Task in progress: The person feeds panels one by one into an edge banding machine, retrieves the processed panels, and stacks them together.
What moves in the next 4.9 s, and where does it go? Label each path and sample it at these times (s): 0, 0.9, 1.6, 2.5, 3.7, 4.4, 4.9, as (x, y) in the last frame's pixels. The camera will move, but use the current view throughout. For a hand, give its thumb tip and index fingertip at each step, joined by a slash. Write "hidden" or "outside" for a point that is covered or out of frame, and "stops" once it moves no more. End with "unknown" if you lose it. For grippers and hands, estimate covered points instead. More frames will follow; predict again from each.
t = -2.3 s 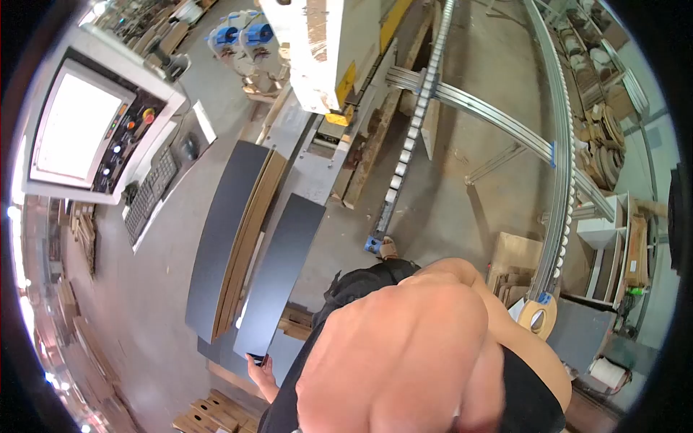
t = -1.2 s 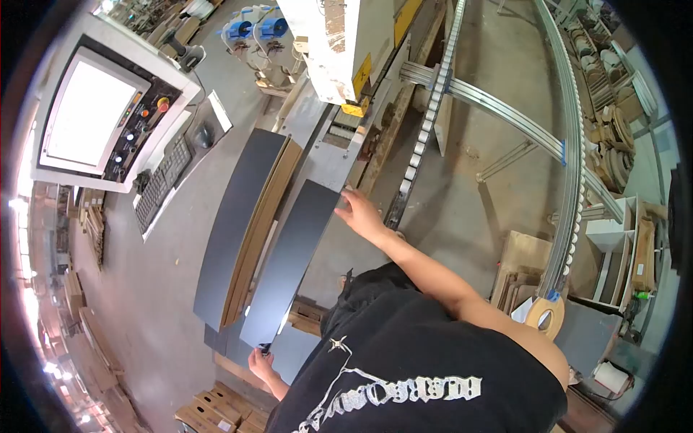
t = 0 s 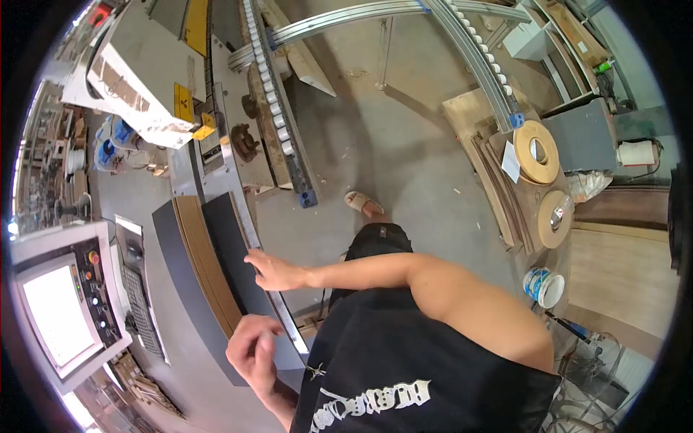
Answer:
long dark gray panel: (240, 271) (241, 262) (237, 280) (248, 310) (218, 269) (190, 180) (184, 162)
left hand: (273, 341)/(276, 329) (438, 62)/(446, 90) (92, 271)/(180, 224) outside (273, 347)/(272, 342) (217, 255)/(225, 244) (214, 213)/(219, 207)
right hand: (259, 277)/(248, 259) (266, 280)/(252, 265) (265, 278)/(246, 258) (253, 270)/(249, 254) (234, 236)/(236, 238) (217, 116)/(217, 124) (215, 84)/(213, 90)

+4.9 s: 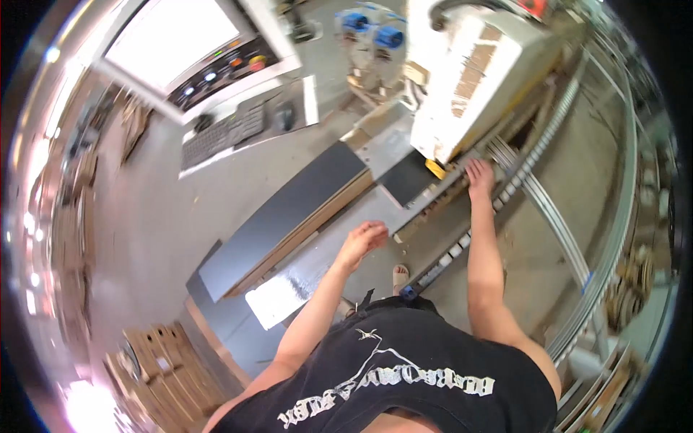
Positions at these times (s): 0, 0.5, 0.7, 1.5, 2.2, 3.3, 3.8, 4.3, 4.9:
long dark gray panel: (281, 214) (281, 214) (281, 214) (271, 221) (289, 276) (314, 256) (321, 250) (347, 224) (377, 206)
left hand: (376, 230)/(380, 227) (211, 321)/(225, 311) (205, 307)/(222, 296) (212, 296)/(220, 294) (215, 339)/(217, 335) (248, 319)/(250, 318) (249, 313)/(253, 318) (273, 294)/(278, 295) (311, 262)/(320, 260)
right hand: (482, 162)/(475, 159) (364, 174)/(370, 170) (357, 170)/(359, 171) (356, 169)/(359, 169) (373, 239)/(376, 235) (350, 265)/(355, 252) (342, 263)/(346, 254) (382, 237)/(385, 224) (442, 196)/(435, 192)

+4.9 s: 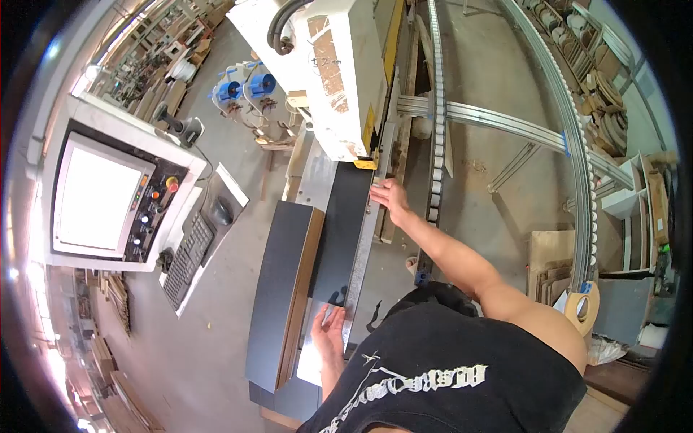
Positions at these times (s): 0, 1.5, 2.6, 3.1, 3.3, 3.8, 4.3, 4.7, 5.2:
long dark gray panel: (277, 292) (278, 292) (331, 310) (328, 307) (329, 306) (328, 306) (328, 301) (334, 270) (342, 226)
left hand: (320, 313)/(328, 306) (264, 395)/(263, 394) (312, 402)/(312, 399) (311, 396)/(312, 393) (310, 396)/(313, 393) (310, 396)/(312, 393) (308, 390)/(315, 392) (311, 368)/(316, 366) (324, 309)/(330, 305)
right hand: (385, 182)/(379, 183) (307, 235)/(305, 215) (365, 241)/(361, 234) (353, 274)/(350, 263) (354, 270)/(352, 257) (347, 310)/(345, 295) (346, 300)/(344, 297) (355, 260)/(353, 260) (382, 176)/(376, 180)

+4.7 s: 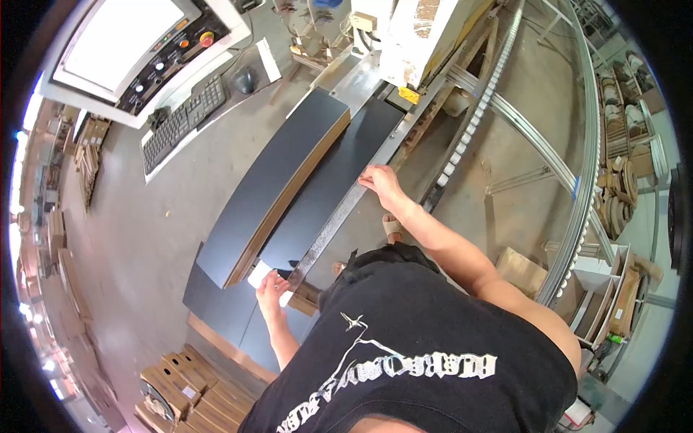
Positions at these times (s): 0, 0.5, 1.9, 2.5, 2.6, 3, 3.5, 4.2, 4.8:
long dark gray panel: (330, 182) (366, 137) hidden hidden hidden hidden hidden hidden hidden
long dark gray panel: (269, 182) (269, 182) (263, 188) (308, 250) (316, 243) (308, 223) (310, 215) (312, 205) (339, 166)
left hand: (272, 273)/(277, 273) (317, 207)/(323, 208) (207, 297)/(209, 294) (244, 331)/(246, 327) (253, 324)/(254, 319) (261, 308)/(260, 305) (260, 305)/(262, 303) (259, 294)/(265, 298) (282, 258)/(288, 263)
right hand: (366, 173)/(363, 173) (422, 111)/(413, 113) (347, 126)/(344, 113) (390, 178)/(390, 178) (392, 168)/(391, 168) (374, 180)/(372, 169) (354, 199)/(354, 188) (345, 203)/(345, 194) (374, 158)/(373, 158)

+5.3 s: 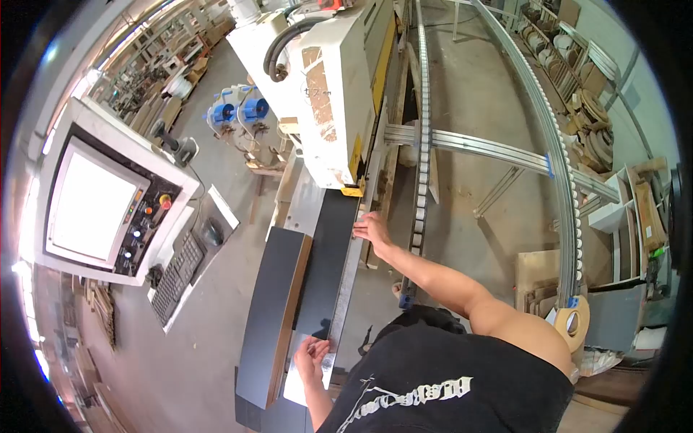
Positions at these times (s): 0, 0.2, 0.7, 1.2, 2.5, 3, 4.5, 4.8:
long dark gray panel: (327, 260) (329, 246) (338, 217) hidden hidden hidden hidden hidden
long dark gray panel: (270, 314) (270, 314) (270, 314) (270, 314) (323, 336) (316, 327) stops
left hand: (307, 338)/(315, 340) (311, 315)/(320, 317) (325, 267)/(335, 264) (254, 389)/(257, 381) (299, 424)/(303, 424) (302, 416)/(304, 414) stops
right hand: (364, 218)/(361, 218) (374, 196)/(367, 199) (383, 157)/(378, 156) (345, 239)/(337, 233) (352, 263)/(348, 260) (343, 288)/(339, 278) (330, 335)/(334, 314) (332, 336)/(333, 314)

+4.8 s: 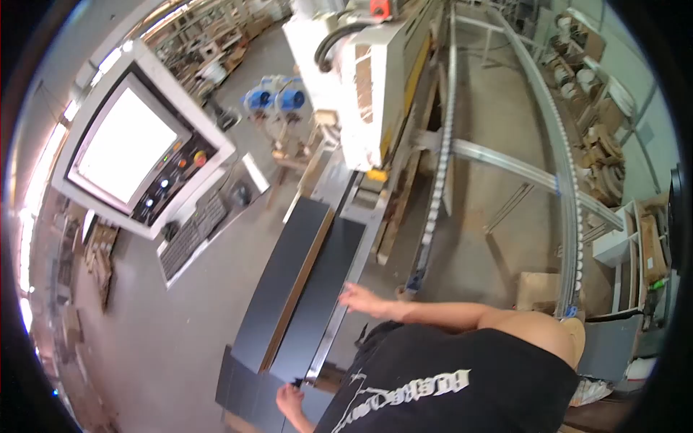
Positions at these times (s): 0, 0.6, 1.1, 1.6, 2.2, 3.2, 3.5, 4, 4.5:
long dark gray panel: (318, 299) (321, 292) (333, 251) (354, 211) hidden hidden hidden hidden hidden
long dark gray panel: (279, 281) (279, 281) (279, 281) (279, 281) (279, 281) (273, 285) (274, 288) (291, 314) (322, 337)
left hand: (288, 385)/(291, 386) (285, 374)/(292, 378) (304, 332)/(311, 335) (331, 264)/(336, 263) (320, 297)/(326, 295) (255, 377)/(252, 379) (251, 378)/(248, 384) (251, 398)/(258, 400) (290, 412)/(297, 414)
right hand: (340, 301)/(343, 284) (345, 288)/(346, 277) (364, 233)/(363, 227) (398, 170)/(395, 168) (379, 224)/(377, 223) (324, 208)/(326, 195) (333, 219)/(335, 209) (356, 249)/(354, 242) (365, 266)/(356, 255)

